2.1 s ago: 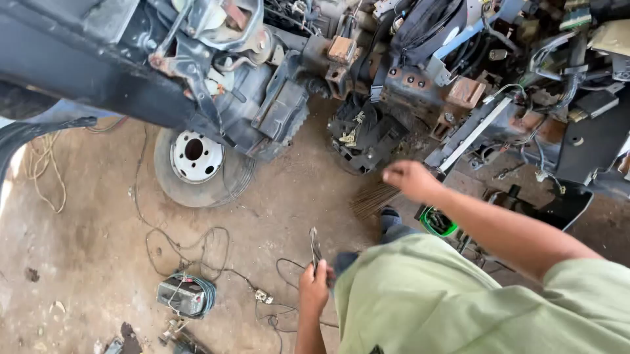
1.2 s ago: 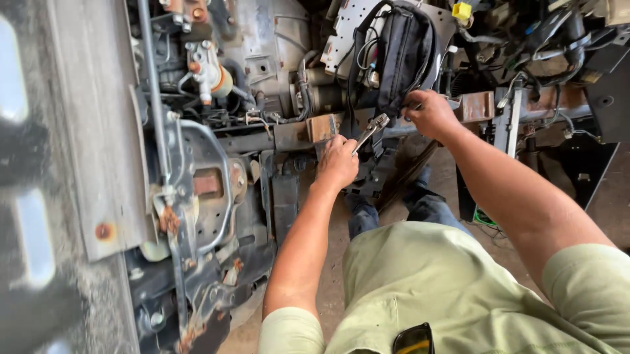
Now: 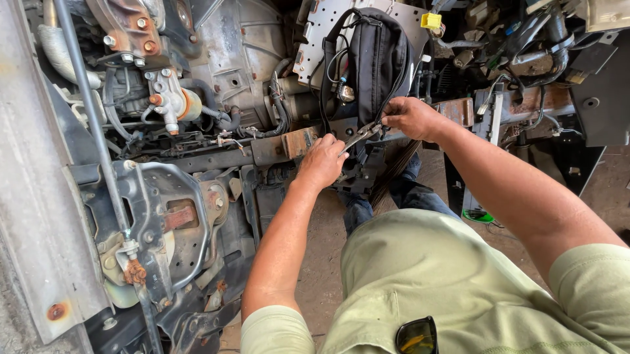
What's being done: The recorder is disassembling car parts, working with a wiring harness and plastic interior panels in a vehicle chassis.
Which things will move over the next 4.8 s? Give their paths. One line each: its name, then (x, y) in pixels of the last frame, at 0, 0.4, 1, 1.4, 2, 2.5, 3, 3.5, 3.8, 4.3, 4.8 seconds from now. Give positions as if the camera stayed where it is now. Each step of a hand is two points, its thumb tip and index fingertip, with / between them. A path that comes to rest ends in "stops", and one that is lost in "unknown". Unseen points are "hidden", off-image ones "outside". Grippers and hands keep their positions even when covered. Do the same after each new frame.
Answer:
metal pliers: (357, 139) (356, 139) (357, 138) (358, 137) (357, 136) (351, 121) (362, 115) (360, 111) (363, 107) (357, 112) (374, 116)
left hand: (346, 156)/(342, 151) (346, 156)/(344, 153) (352, 150)/(340, 155) (350, 149)/(340, 156) (348, 153)/(339, 154) (356, 134)/(356, 131) (376, 127)/(368, 131) (368, 131)/(365, 134) (371, 127)/(368, 131) (369, 132)/(372, 128) (371, 129)/(366, 124)
right hand: (383, 120)/(385, 122) (383, 120)/(384, 121) (381, 121)/(384, 122) (381, 121)/(385, 124) (381, 123)/(385, 123) (382, 122)/(385, 123) (377, 124)/(383, 127) (376, 122)/(385, 124) (383, 115)/(388, 119) (374, 131)/(380, 126) (381, 121)/(382, 116)

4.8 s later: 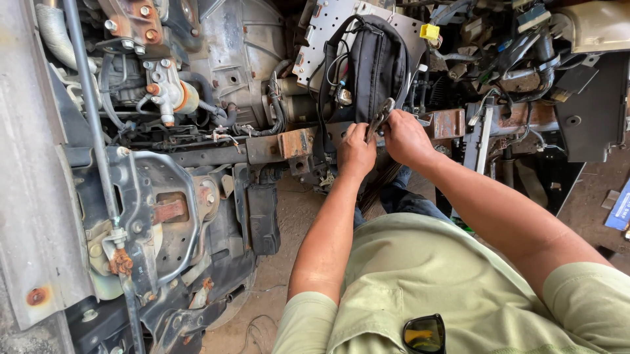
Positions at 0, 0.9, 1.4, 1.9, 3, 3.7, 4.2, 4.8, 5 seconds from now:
metal pliers: (378, 121) (360, 124) (390, 116) (372, 116) (366, 114) (359, 113) stops
left hand: (374, 134)/(369, 129) (361, 138)/(355, 135) (385, 129)/(375, 122) (374, 129)/(369, 126) (380, 121)/(382, 127) (376, 122)/(377, 125) (378, 114)/(380, 125) (371, 120)/(373, 128) (371, 122)/(371, 129)
right hand: (386, 126)/(387, 121) (396, 110)/(393, 108) (395, 116)/(394, 114) (393, 109)/(395, 108) (393, 118)/(386, 114) (390, 116)/(391, 112) (380, 109)/(383, 112) (387, 102)/(388, 103) (388, 106)/(389, 105)

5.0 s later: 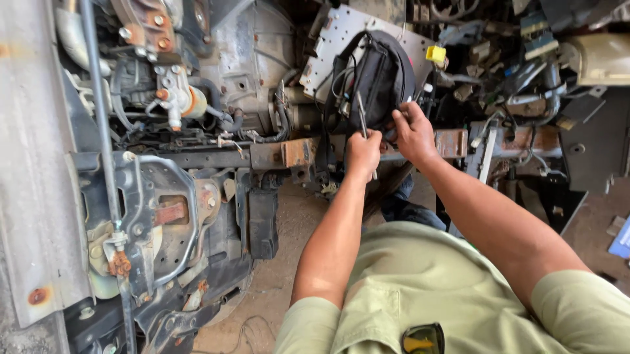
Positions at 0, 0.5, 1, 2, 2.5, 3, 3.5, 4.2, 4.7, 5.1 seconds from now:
metal pliers: (362, 118) (363, 115) (357, 122) (350, 126) (351, 160) (364, 129) (365, 127) (353, 129) (349, 125) (353, 121)
left hand: (376, 128)/(376, 135) (381, 125)/(382, 132) (374, 138)/(374, 144) (362, 130)/(365, 135) (355, 169)/(353, 167) (384, 140)/(381, 152) (378, 142)/(375, 153) (361, 146)/(356, 150) (352, 142)/(350, 147) (354, 139)/(352, 145)
right hand: (394, 113)/(395, 112) (381, 122)/(398, 123) (382, 114)/(391, 121) (372, 138)/(372, 129) (382, 125)/(382, 124) (381, 143)/(382, 132) (394, 148)/(379, 134) (382, 136)/(383, 132) (370, 145)/(372, 137) (362, 142)/(367, 140)

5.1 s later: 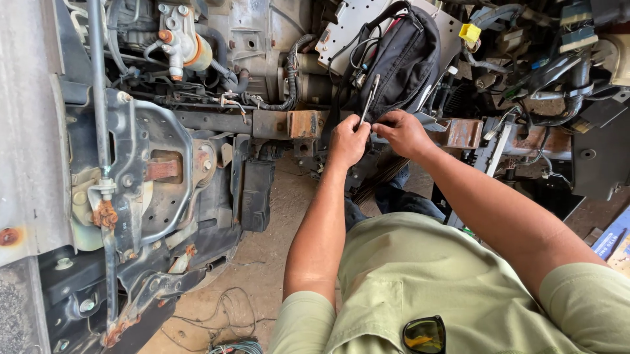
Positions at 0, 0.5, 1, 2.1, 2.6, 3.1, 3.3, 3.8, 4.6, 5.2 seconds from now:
metal pliers: (368, 103) (346, 151) (366, 160) (366, 156) (366, 156) (367, 155) (368, 155) (367, 156) (370, 146) (369, 145)
left hand: (367, 122)/(363, 129) (354, 164)/(354, 168) (365, 174)/(368, 180) (364, 163)/(368, 168) (365, 159)/(369, 169) (367, 160)/(369, 171) (367, 159)/(370, 171) (366, 163)/(371, 172) (369, 163)/(366, 163) (371, 164)/(368, 161)
right hand: (374, 127)/(378, 126) (367, 135)/(386, 132) (382, 129)/(386, 128) (386, 130)/(385, 127) (385, 131)/(384, 128) (384, 132)/(382, 128) (384, 131)/(382, 127) (383, 127)/(384, 126) (385, 119)/(387, 124) (385, 118)/(387, 125)

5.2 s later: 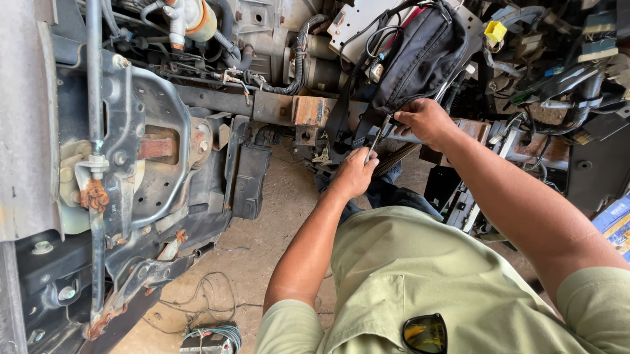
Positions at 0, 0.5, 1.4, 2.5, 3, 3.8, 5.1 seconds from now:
left hand: (376, 160)/(372, 156) (379, 158)/(374, 158) (380, 154)/(371, 159) (378, 151)/(371, 159) (380, 153)/(371, 160) (377, 156)/(372, 164) (391, 159)/(382, 165)

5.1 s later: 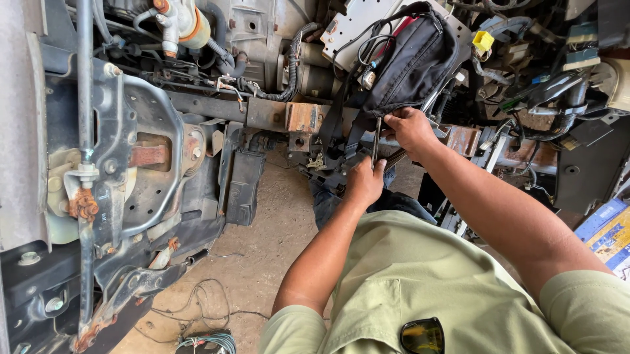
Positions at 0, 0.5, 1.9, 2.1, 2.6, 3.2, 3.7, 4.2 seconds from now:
metal pliers: (376, 144) (374, 144) (363, 105) (371, 106) (364, 102) (358, 114) (368, 105) (358, 104)
left hand: (385, 161)/(377, 168) (381, 159)/(375, 167) (371, 124)/(362, 121) (383, 127)/(369, 124) (377, 125)/(367, 119) (365, 131)/(364, 132) (384, 116)/(382, 123) (377, 116)/(377, 127)
right hand: (386, 116)/(384, 120) (383, 117)/(383, 122) (386, 134)/(396, 125) (389, 134)/(396, 128) (389, 135)/(397, 132) (396, 127)/(398, 123) (396, 123)/(397, 121) (389, 122)/(393, 120)

